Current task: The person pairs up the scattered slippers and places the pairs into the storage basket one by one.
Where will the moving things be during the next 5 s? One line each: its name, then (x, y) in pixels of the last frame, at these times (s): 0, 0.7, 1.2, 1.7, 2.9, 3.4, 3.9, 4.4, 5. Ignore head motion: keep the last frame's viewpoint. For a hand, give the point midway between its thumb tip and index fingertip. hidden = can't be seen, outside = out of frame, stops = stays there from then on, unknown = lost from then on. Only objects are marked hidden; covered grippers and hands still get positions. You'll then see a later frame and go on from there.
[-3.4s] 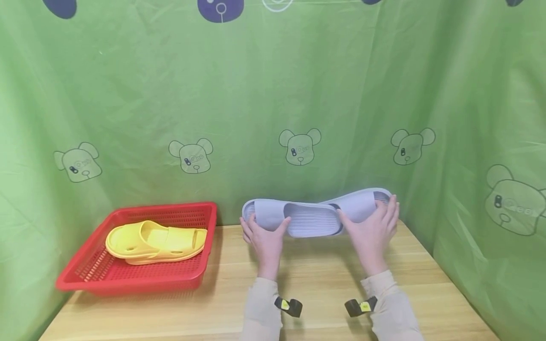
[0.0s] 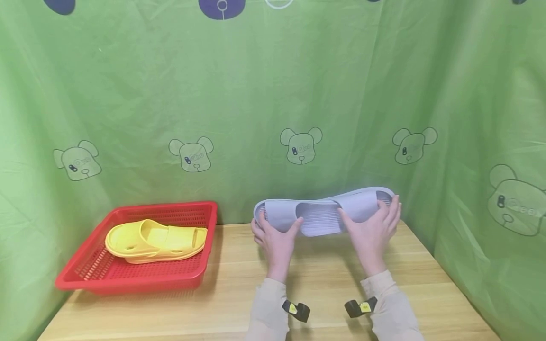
lavender slipper: (299, 217) (303, 217) (309, 214) (317, 217) (319, 227) stops
lavender slipper: (352, 206) (351, 206) (360, 206) (366, 209) (364, 212) (364, 212) stops
left hand: (294, 214) (299, 213) (301, 212) (307, 216) (316, 227) stops
right hand: (370, 205) (370, 205) (379, 205) (386, 205) (384, 208) unknown

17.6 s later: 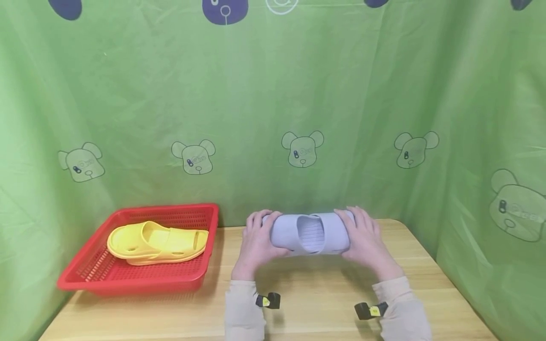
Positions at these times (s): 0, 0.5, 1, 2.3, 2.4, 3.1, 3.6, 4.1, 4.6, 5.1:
lavender slipper: (295, 233) (292, 231) (286, 230) (276, 229) (275, 229) (264, 229) (254, 229) (241, 229) (229, 229) (216, 229)
lavender slipper: (331, 233) (329, 230) (324, 228) (314, 226) (312, 226) (301, 224) (291, 224) (278, 222) (267, 220) (255, 219)
left hand: (299, 232) (298, 230) (292, 229) (281, 228) (280, 227) (268, 227) (258, 228) (246, 228) (234, 228) (221, 229)
right hand: (352, 231) (351, 229) (347, 227) (338, 224) (338, 224) (334, 222) (331, 224) (325, 227) (315, 232) (304, 239)

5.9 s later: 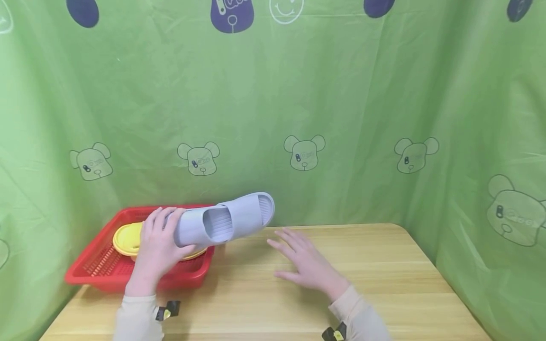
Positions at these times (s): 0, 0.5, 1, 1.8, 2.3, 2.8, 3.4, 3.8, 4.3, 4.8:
lavender slipper: (200, 227) (187, 227) (175, 226) (156, 227) (147, 231) (138, 235) (128, 239) (122, 242) (120, 242) (126, 243)
lavender slipper: (239, 217) (226, 215) (215, 215) (197, 216) (188, 219) (180, 223) (170, 230) (164, 235) (162, 239) (167, 245)
left hand: (204, 227) (191, 227) (179, 227) (160, 228) (150, 231) (140, 236) (130, 241) (125, 243) (123, 240) (131, 238)
right hand: (284, 255) (273, 266) (263, 276) (237, 282) (220, 289) unknown

